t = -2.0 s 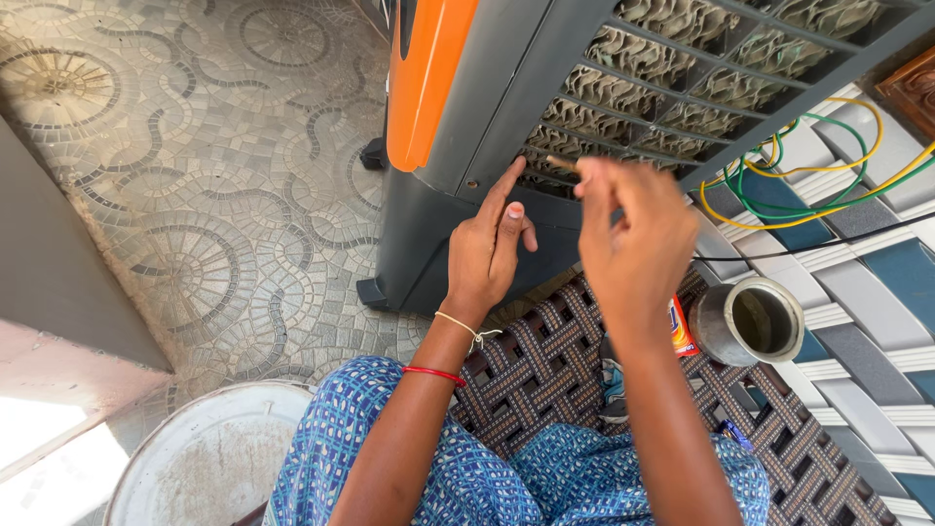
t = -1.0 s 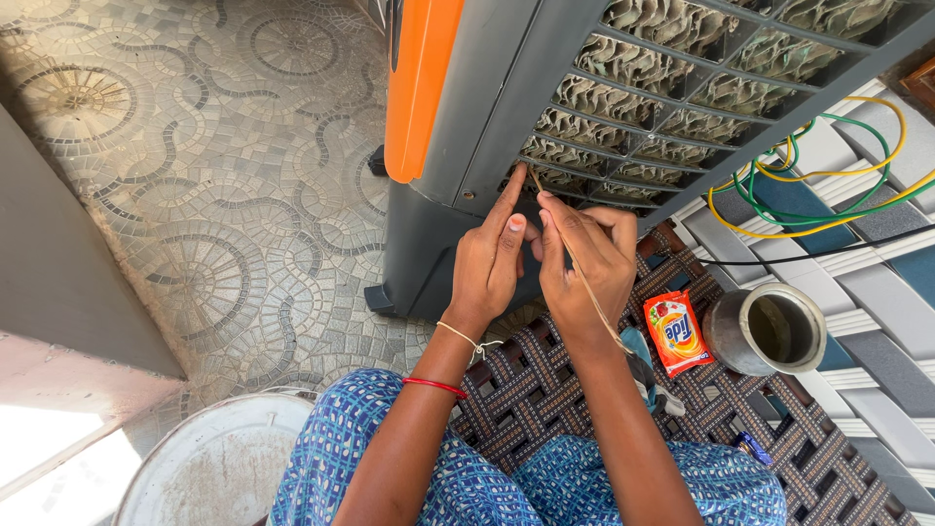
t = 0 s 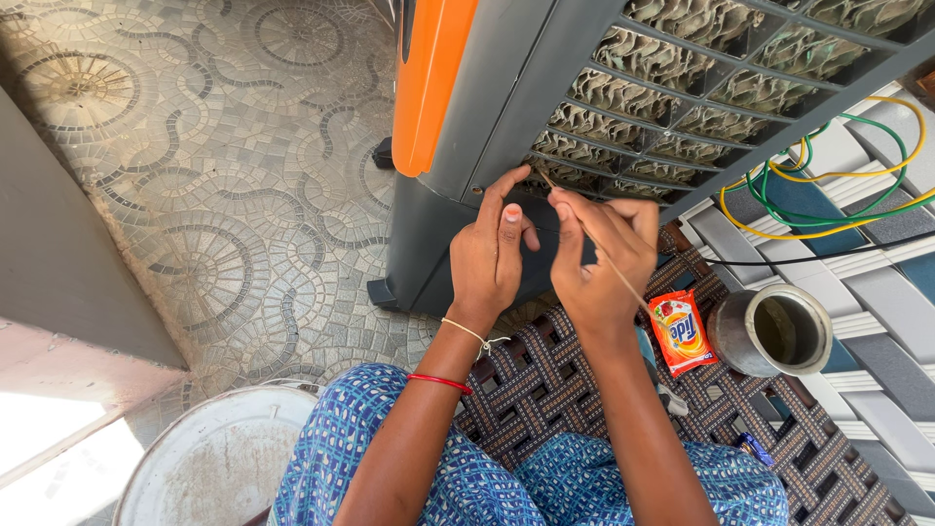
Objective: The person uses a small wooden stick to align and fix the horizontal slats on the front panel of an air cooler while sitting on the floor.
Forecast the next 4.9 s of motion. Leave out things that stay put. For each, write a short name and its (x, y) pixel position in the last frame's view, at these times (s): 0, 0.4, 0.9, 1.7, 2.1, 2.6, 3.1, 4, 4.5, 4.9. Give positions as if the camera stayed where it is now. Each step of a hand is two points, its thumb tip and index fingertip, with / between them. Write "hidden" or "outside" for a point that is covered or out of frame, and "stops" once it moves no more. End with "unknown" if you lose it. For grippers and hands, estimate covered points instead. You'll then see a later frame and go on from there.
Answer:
thin wooden stick: (602, 254) (644, 267) (630, 245) (650, 267) (685, 285) (606, 289) (619, 274) (665, 250) (767, 245) (916, 104)
left hand: (513, 205)/(520, 169) (516, 207)/(529, 176) (532, 203)/(531, 164) (530, 231)/(525, 218) (422, 203)/(414, 233) (562, 240)/(563, 176) (562, 238)/(558, 172) (552, 217)/(565, 170) (625, 144)/(673, 80) outside
right hand: (558, 208)/(554, 191) (589, 218)/(585, 204) (573, 198)/(572, 184) (587, 243)/(573, 231) (628, 245)/(619, 228) (590, 239)/(595, 208) (601, 216)/(597, 194) (621, 217)/(623, 192) (687, 178)/(704, 167) outside

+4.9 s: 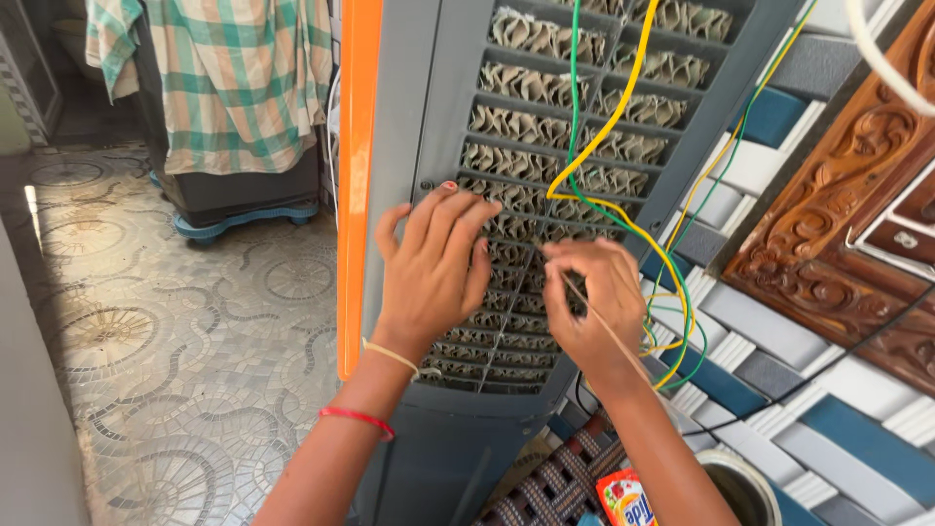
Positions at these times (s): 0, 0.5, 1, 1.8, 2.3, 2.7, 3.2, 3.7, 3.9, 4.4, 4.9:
thin wooden stick: (602, 321) (570, 292) (584, 248) (613, 201) (604, 236) (607, 249) (597, 187) (615, 251) (598, 254) (591, 255) (589, 266)
left hand: (476, 240)/(488, 205) (466, 229)/(477, 192) (467, 229)/(469, 196) (467, 229)/(471, 197) (466, 229)/(467, 196) (464, 228)/(467, 194) (467, 229)/(469, 195) (465, 230)/(467, 195) (466, 229)/(467, 194) (468, 245)/(459, 193) (490, 228)/(482, 197)
right hand: (554, 267)/(561, 263) (509, 230)/(506, 229) (527, 200)/(531, 195) (526, 196)/(521, 194) (527, 197)/(528, 194) (525, 195)/(527, 187) (535, 192)/(528, 196) (526, 197)/(529, 191) (524, 197)/(528, 190) (514, 201)/(513, 198) (518, 202)/(519, 195)

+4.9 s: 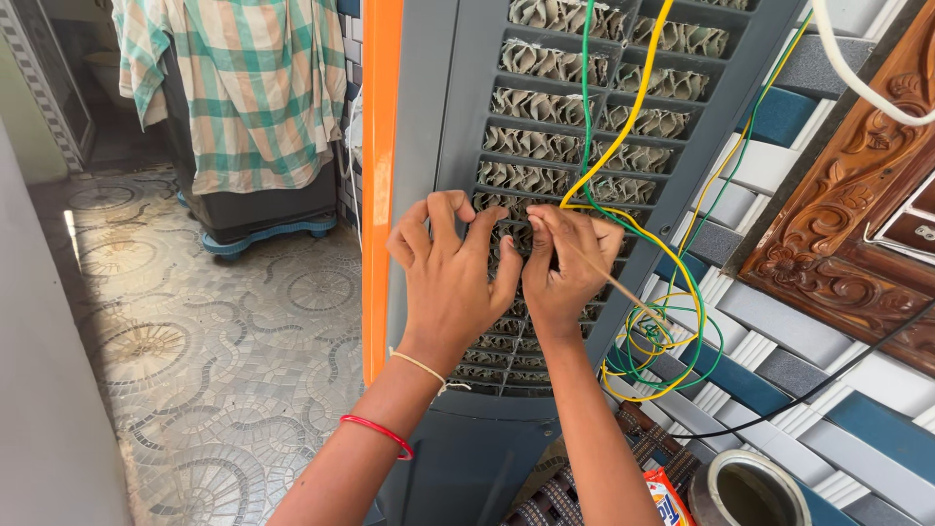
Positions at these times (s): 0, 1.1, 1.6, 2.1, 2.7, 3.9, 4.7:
thin wooden stick: (602, 273) (553, 333) (606, 367) (639, 304) (645, 292) (663, 287) (654, 271)
left hand: (506, 243)/(497, 213) (453, 360)/(440, 349) (416, 365)/(404, 364) (534, 291)/(540, 260) (538, 285)/(526, 263) (531, 289)/(531, 270) (534, 288)/(532, 271)
right hand: (532, 216)/(532, 209) (489, 353)/(490, 342) (542, 349)/(546, 338) (583, 272)/(581, 261) (584, 264)/(584, 254) (580, 263)/(575, 253) (577, 266)/(572, 261)

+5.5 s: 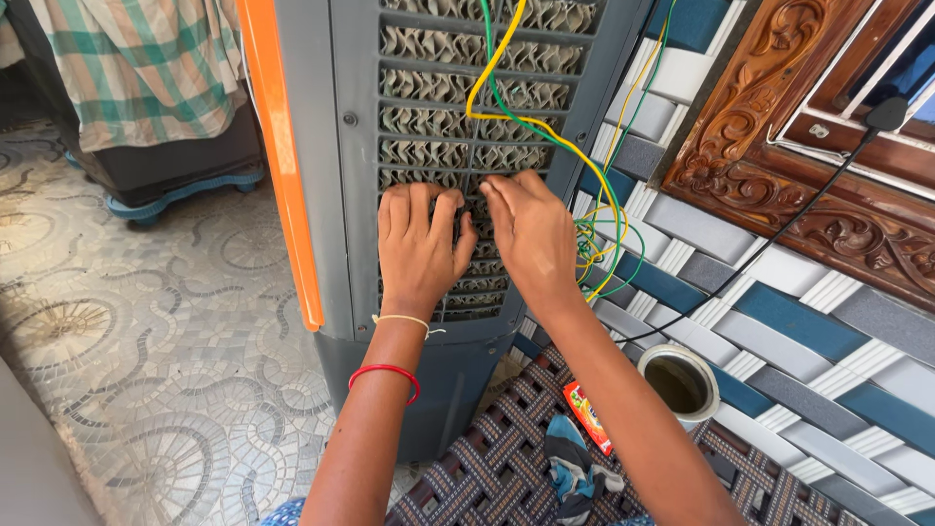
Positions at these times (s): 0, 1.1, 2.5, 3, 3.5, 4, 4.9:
thin wooden stick: (529, 237) (579, 202) (533, 242) (501, 274) (541, 296) (611, 252) (561, 208)
left hand: (464, 214)/(454, 198) (461, 218)/(470, 187) (463, 215)/(455, 199) (463, 220)/(462, 198) (468, 224)/(460, 192) (398, 274)/(420, 255) (459, 231)/(455, 180)
right hand: (488, 191)/(489, 181) (506, 186)/(501, 176) (490, 206)/(487, 194) (496, 216)/(489, 187) (506, 238)/(501, 215) (531, 223)/(524, 210) (501, 187)/(495, 184)

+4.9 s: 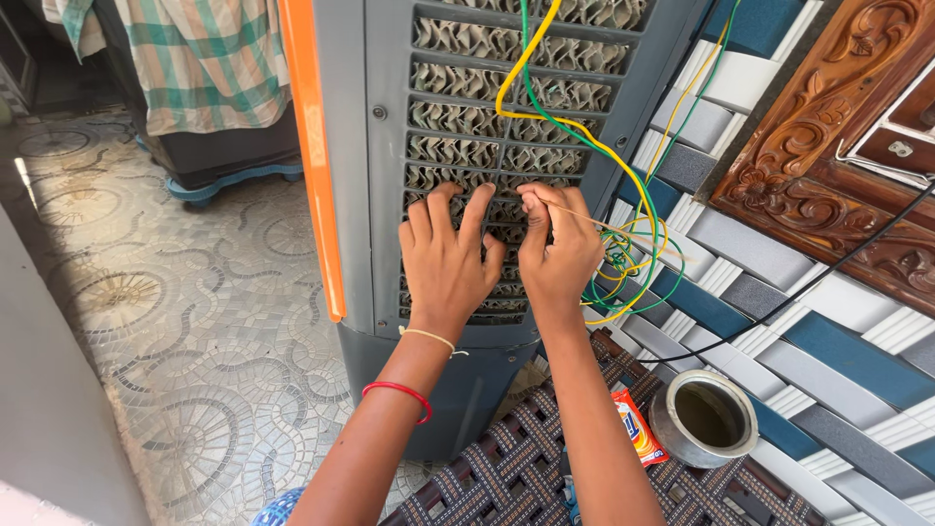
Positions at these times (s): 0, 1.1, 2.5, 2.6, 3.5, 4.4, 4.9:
thin wooden stick: (592, 221) (590, 241) (591, 209) (592, 207) (621, 238) (573, 229) (620, 201)
left hand: (483, 236)/(483, 183) (486, 237)/(494, 190) (503, 232)/(500, 190) (504, 234)/(503, 189) (461, 260)/(467, 247) (477, 232)/(487, 184) (479, 228)/(509, 181)
right hand: (530, 193)/(524, 189) (529, 190)/(529, 178) (528, 189)/(526, 184) (527, 187)/(527, 182) (563, 225)/(535, 237) (524, 203)/(512, 191) (559, 196)/(549, 186)

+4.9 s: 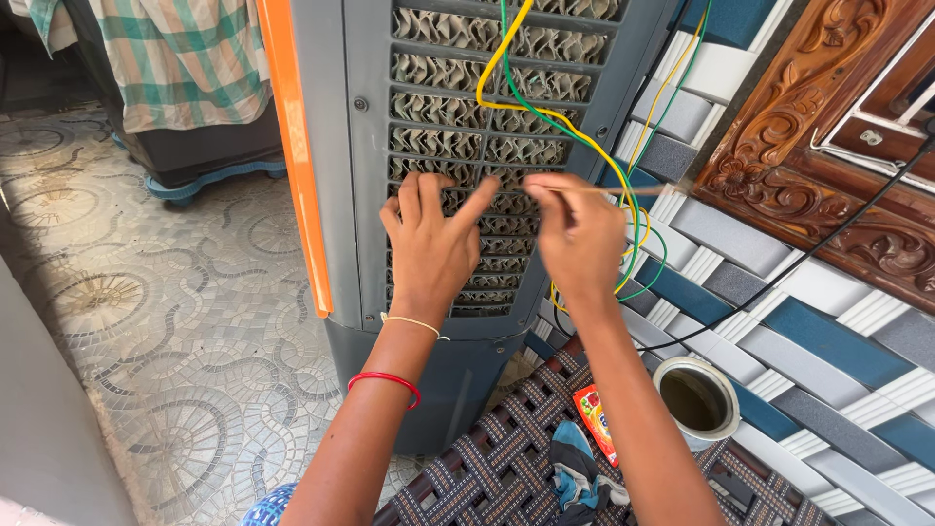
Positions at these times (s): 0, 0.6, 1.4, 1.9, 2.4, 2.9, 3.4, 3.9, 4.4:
thin wooden stick: (599, 190) (642, 215) (651, 190) (622, 205) (617, 234) (612, 232) (617, 217) (606, 221) (622, 210)
left hand: (463, 220)/(491, 174) (467, 220)/(504, 161) (465, 219)/(498, 156) (463, 222)/(497, 159) (488, 242)/(522, 187) (518, 251)/(522, 188) (521, 240)/(519, 180) (521, 238)/(530, 177) (522, 237)/(528, 186)
right hand: (540, 187)/(531, 177) (591, 181)/(586, 168) (588, 164)/(575, 162) (586, 180)/(571, 179) (572, 195)/(566, 185) (563, 198)/(553, 189) (575, 195)/(566, 191) (558, 197)/(550, 189) (573, 192)/(564, 192)

